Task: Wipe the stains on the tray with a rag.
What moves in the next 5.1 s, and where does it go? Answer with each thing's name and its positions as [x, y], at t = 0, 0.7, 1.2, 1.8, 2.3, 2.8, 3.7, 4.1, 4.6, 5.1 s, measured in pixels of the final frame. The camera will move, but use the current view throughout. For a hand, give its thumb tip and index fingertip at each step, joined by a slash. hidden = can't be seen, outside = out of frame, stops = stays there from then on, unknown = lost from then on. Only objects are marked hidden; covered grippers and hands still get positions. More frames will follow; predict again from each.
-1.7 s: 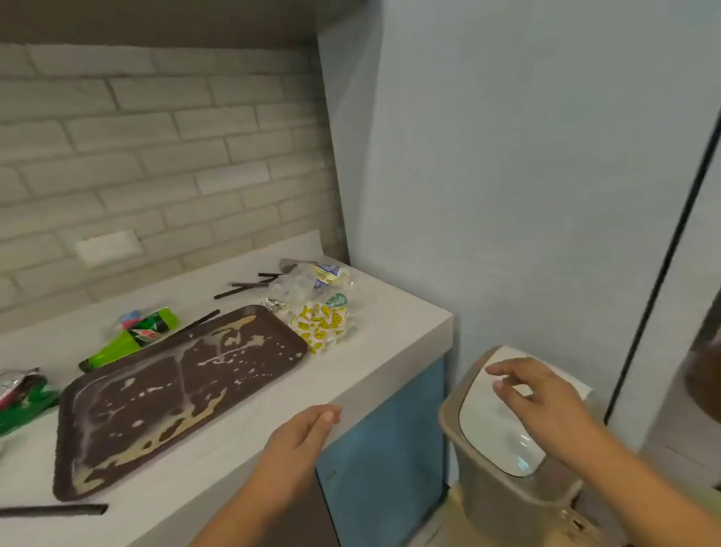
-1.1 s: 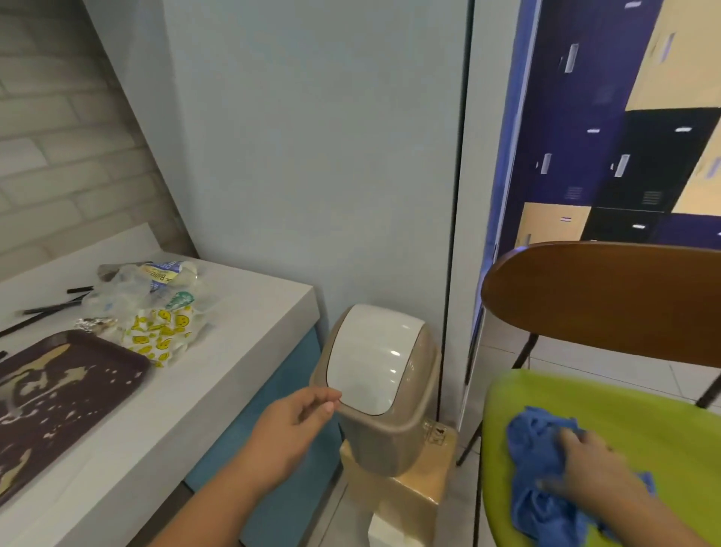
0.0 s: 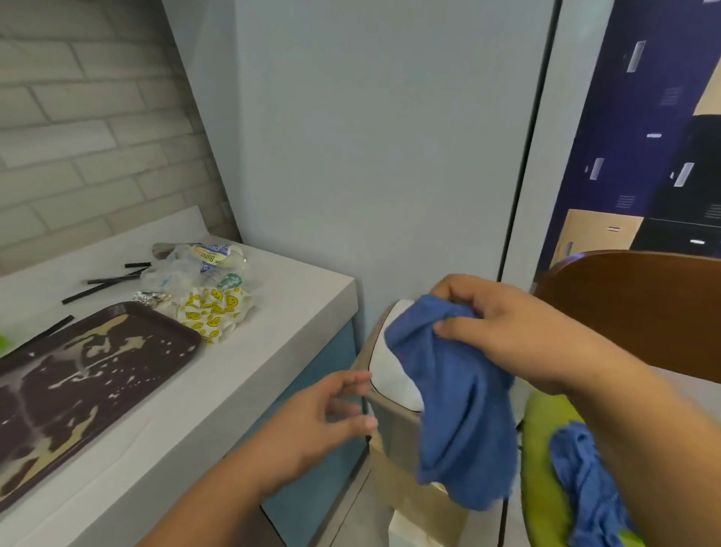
blue rag: [460, 395] [101, 500] [151, 416] [155, 321] [177, 333] [167, 345] [170, 346] [170, 320] [189, 339] [186, 341]
brown plastic tray: [79, 389] [79, 389] [79, 389] [65, 430] [90, 431] [98, 434] [92, 439] [94, 436] [91, 446] [89, 448]
left hand: [385, 422]/[377, 373] outside/[119, 456] outside outside outside outside outside outside outside outside
right hand: [431, 323]/[423, 321] [83, 545]/[93, 426] [135, 389]/[120, 367] [140, 292]/[120, 269] [162, 306]/[148, 297] [149, 332]/[142, 332] [141, 328]/[127, 334] [143, 312]/[141, 313] [165, 345]/[165, 346] [165, 349]/[166, 352]

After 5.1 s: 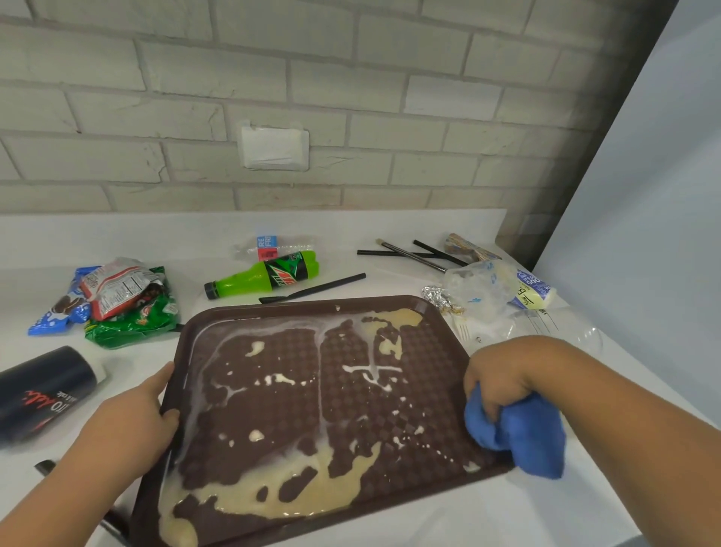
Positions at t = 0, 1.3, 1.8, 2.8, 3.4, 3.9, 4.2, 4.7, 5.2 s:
blue rag: [518, 429] [489, 466] [524, 441] [482, 424] [527, 446] [535, 462] [536, 470] [540, 430] [493, 368]
left hand: [180, 400]/[175, 346] [179, 398]/[175, 345] [177, 400]/[176, 348] [175, 404]/[174, 352] [169, 409]/[170, 359] [168, 410]/[167, 362] [166, 410]/[170, 361] [168, 411]/[168, 361] [176, 390]/[162, 366]
right hand: [492, 422]/[475, 411] [459, 460]/[446, 459] [489, 443]/[488, 432] [438, 397]/[429, 394] [485, 437]/[476, 433] [496, 444]/[506, 442] [512, 460]/[517, 457] [513, 418]/[517, 436] [469, 334]/[465, 341]

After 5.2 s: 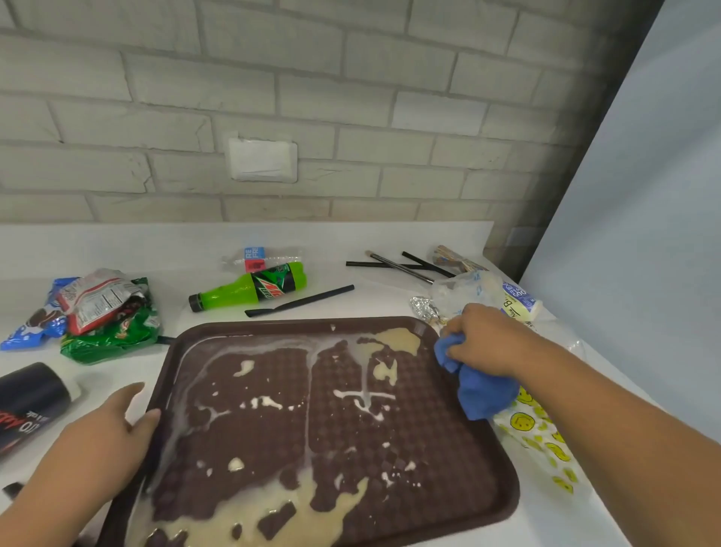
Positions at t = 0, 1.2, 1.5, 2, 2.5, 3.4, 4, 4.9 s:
blue rag: [479, 381] [439, 360] [429, 359] [429, 364] [423, 365] [415, 367] [416, 368] [430, 408]
left hand: [155, 407]/[141, 382] [156, 394]/[161, 377] stops
right hand: [455, 347]/[451, 354] [438, 328]/[424, 327] [418, 337]/[416, 324] [421, 332]/[407, 328] [409, 337]/[385, 332] [396, 336]/[377, 340] [419, 349]/[397, 339] [421, 367]/[399, 356]

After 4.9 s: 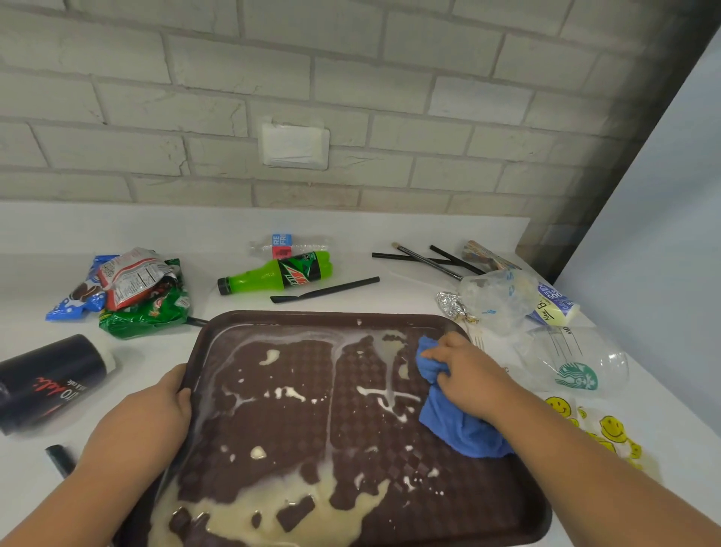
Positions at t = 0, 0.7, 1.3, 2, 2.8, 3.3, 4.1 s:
blue rag: [453, 408] [447, 407] [445, 396] [437, 378] [429, 365] [425, 378] [469, 327]
right hand: [446, 366]/[423, 353] [432, 367]/[407, 355] [436, 346]/[416, 337] [425, 335]/[404, 327] [414, 336]/[386, 314] [415, 353]/[381, 344] [478, 292]/[451, 269]

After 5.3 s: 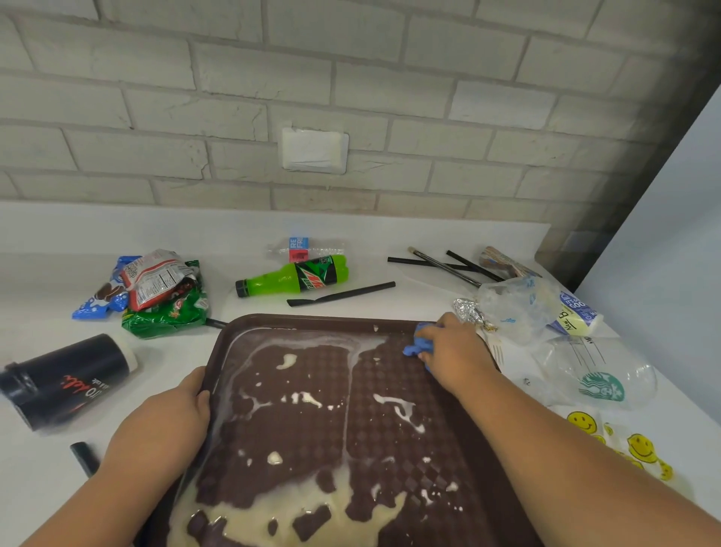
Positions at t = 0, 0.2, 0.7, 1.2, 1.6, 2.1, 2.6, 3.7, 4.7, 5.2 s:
blue rag: [420, 342] [400, 361] [423, 372] [423, 411] [435, 424] [432, 423] [440, 464] [458, 521] [445, 363] [454, 361]
left hand: [203, 378]/[210, 359] [204, 378]/[213, 362] [205, 379]/[212, 364] [207, 381]/[213, 364] [207, 381]/[211, 361] [207, 381]/[210, 363] [205, 383]/[209, 366] [205, 386]/[208, 376] [211, 387]/[215, 367] [208, 388]/[212, 369]
right hand: [419, 347]/[417, 331] [401, 365]/[383, 351] [430, 374]/[404, 366] [431, 412]/[404, 408] [444, 423]/[416, 423] [433, 430]/[407, 420] [448, 464]/[416, 467] [467, 526]/[427, 522] [432, 345]/[436, 350] [444, 341]/[434, 332]

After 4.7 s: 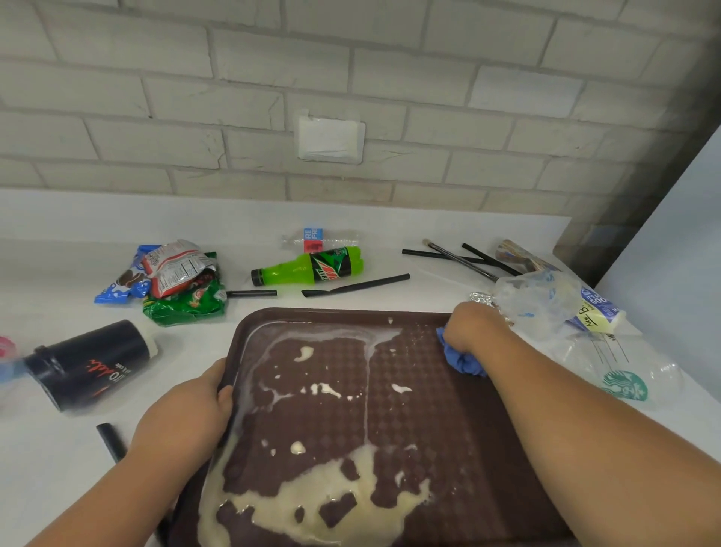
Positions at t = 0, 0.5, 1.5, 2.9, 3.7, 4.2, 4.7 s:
blue rag: [460, 356] [469, 355] [413, 347] [413, 359] [397, 376] [442, 414] [460, 424]
right hand: [448, 338]/[451, 343] [459, 334]/[449, 325] [412, 338]/[386, 332] [409, 335]/[378, 323] [391, 358]/[353, 356] [434, 397]/[397, 413] [447, 392]/[410, 396]

